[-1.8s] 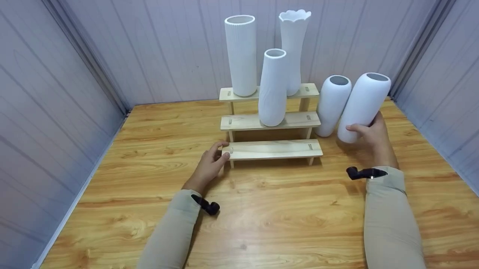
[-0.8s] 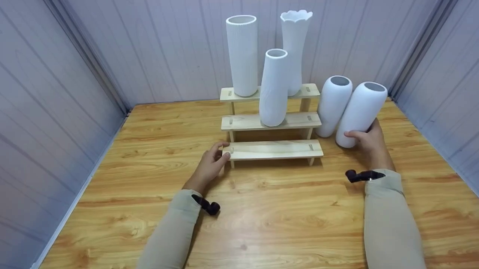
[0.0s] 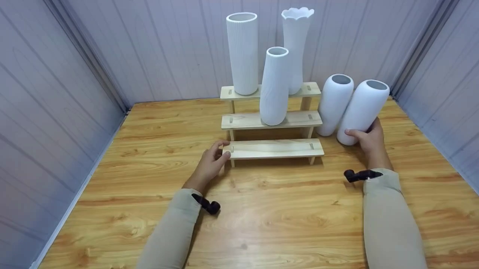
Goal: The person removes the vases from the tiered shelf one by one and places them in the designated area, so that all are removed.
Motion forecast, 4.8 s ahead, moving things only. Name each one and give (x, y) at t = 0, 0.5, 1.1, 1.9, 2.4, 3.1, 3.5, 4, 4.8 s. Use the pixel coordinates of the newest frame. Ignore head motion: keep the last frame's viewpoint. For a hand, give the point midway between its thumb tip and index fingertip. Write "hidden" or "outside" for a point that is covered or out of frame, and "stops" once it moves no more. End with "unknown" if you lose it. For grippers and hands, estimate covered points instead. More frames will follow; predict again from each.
right hand: (355, 119) (356, 117) (360, 114) (358, 113) (356, 114) (357, 114) (362, 110) (373, 96) (372, 86)

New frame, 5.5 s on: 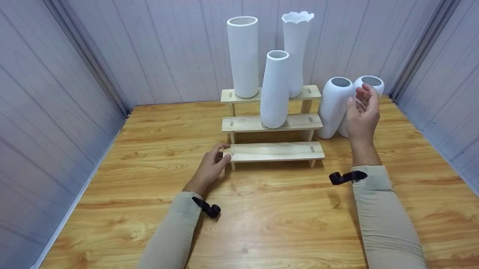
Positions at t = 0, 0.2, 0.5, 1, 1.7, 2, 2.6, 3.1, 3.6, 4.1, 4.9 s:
right hand: (355, 90) (350, 90) (344, 92) (334, 94) (319, 99) (312, 101) (298, 103) (290, 105) (279, 105) (274, 103) (275, 103)

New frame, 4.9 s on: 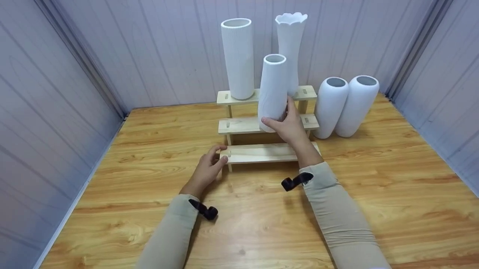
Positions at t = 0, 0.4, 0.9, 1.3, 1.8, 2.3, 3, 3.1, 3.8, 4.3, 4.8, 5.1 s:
white tapered textured vase: (273, 93) (273, 94) (274, 97) (274, 98) (279, 102) (288, 101) (306, 100) (308, 99) (314, 100) (332, 100) (344, 102) (354, 100)
right hand: (271, 104) (271, 103) (270, 103) (270, 101) (275, 100) (285, 97) (302, 96) (304, 96) (311, 95) (329, 96) (342, 96) (353, 93)

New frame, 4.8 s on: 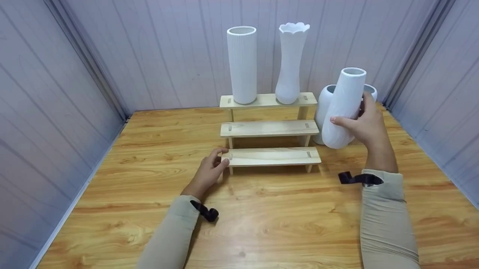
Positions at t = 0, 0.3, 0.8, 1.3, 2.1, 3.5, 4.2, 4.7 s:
white tapered textured vase: (344, 108) (353, 107) (361, 110) (362, 112) (360, 116) (369, 119) (374, 122) (377, 125)
right hand: (341, 102) (353, 100) (359, 104) (360, 106) (359, 109) (367, 112) (373, 115) (375, 119)

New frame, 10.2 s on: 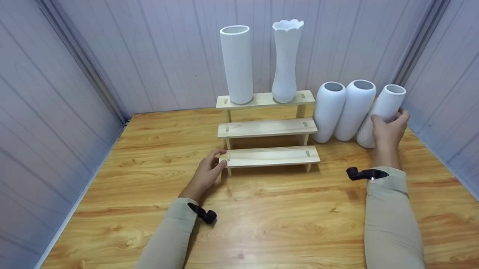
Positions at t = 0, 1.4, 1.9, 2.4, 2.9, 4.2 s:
right hand: (385, 108) (385, 88) (371, 88) (348, 92) (338, 94) (330, 96)

